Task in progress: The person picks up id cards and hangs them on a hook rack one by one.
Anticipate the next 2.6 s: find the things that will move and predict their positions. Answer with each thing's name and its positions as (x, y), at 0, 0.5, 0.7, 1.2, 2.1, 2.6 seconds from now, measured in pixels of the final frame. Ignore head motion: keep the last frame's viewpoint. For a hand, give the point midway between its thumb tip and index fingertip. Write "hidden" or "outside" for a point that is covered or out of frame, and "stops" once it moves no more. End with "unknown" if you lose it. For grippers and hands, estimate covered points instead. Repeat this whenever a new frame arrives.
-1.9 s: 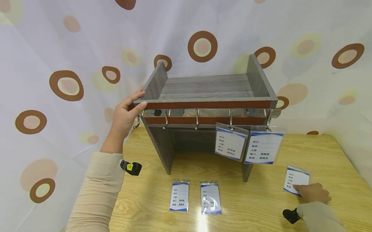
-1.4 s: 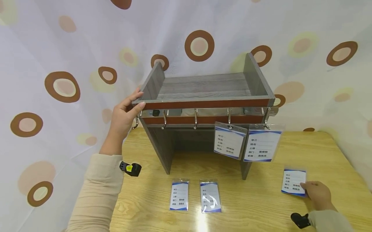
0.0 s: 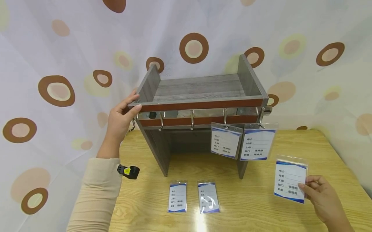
blue and white ID card in clear sleeve: (291, 180) (300, 173) (298, 173) (283, 173) (243, 163) (225, 157)
right hand: (302, 180) (311, 170) (313, 165) (301, 161) (260, 149) (242, 142)

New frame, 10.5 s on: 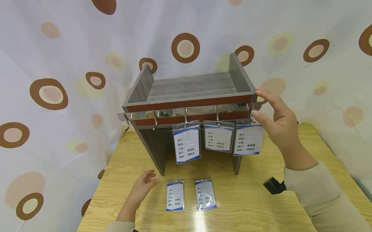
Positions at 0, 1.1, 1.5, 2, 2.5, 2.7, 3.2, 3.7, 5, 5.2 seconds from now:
blue and white ID card in clear sleeve: (175, 196) (175, 196) (175, 196) (175, 196) (175, 196) (175, 196) (176, 195) (177, 196) (161, 186) (160, 183)
left hand: (163, 171) (170, 184) (173, 183) (177, 180) (178, 181) (178, 180) (178, 181) (177, 184) (162, 170) (159, 168)
right hand: (257, 102) (249, 95) stops

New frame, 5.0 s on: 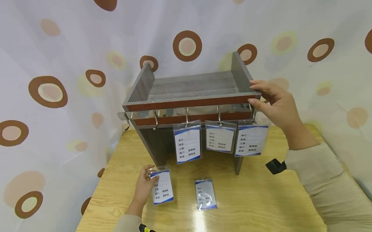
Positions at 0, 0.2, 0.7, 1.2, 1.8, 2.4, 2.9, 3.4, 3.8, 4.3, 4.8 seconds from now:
blue and white ID card in clear sleeve: (162, 186) (160, 182) (157, 175) (155, 170) (156, 160) (158, 153) (160, 149) (159, 150) (160, 148) stops
left hand: (162, 169) (159, 167) (153, 160) (152, 153) (154, 143) (156, 134) (157, 131) stops

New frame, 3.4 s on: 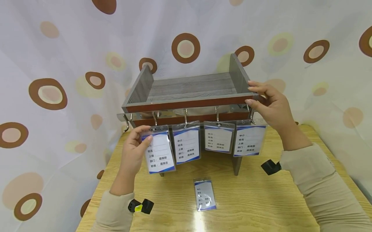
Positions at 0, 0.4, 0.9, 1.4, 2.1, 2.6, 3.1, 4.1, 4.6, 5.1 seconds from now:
blue and white ID card in clear sleeve: (159, 151) (159, 149) (159, 149) (159, 147) (159, 143) (159, 140) stops
left hand: (157, 132) (157, 131) (158, 131) (158, 131) (157, 129) (154, 132) (155, 146) (179, 167) (192, 173) (199, 174)

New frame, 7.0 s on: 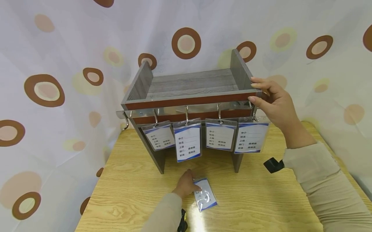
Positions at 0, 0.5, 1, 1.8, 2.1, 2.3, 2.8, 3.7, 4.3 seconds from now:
blue and white ID card in clear sleeve: (204, 194) (200, 193) (194, 193) (190, 194) (186, 193) (183, 191) (174, 180) (153, 159) (141, 151)
left hand: (202, 180) (197, 175) (193, 173) (191, 174) (187, 173) (184, 172) (171, 163) (146, 143) (133, 136)

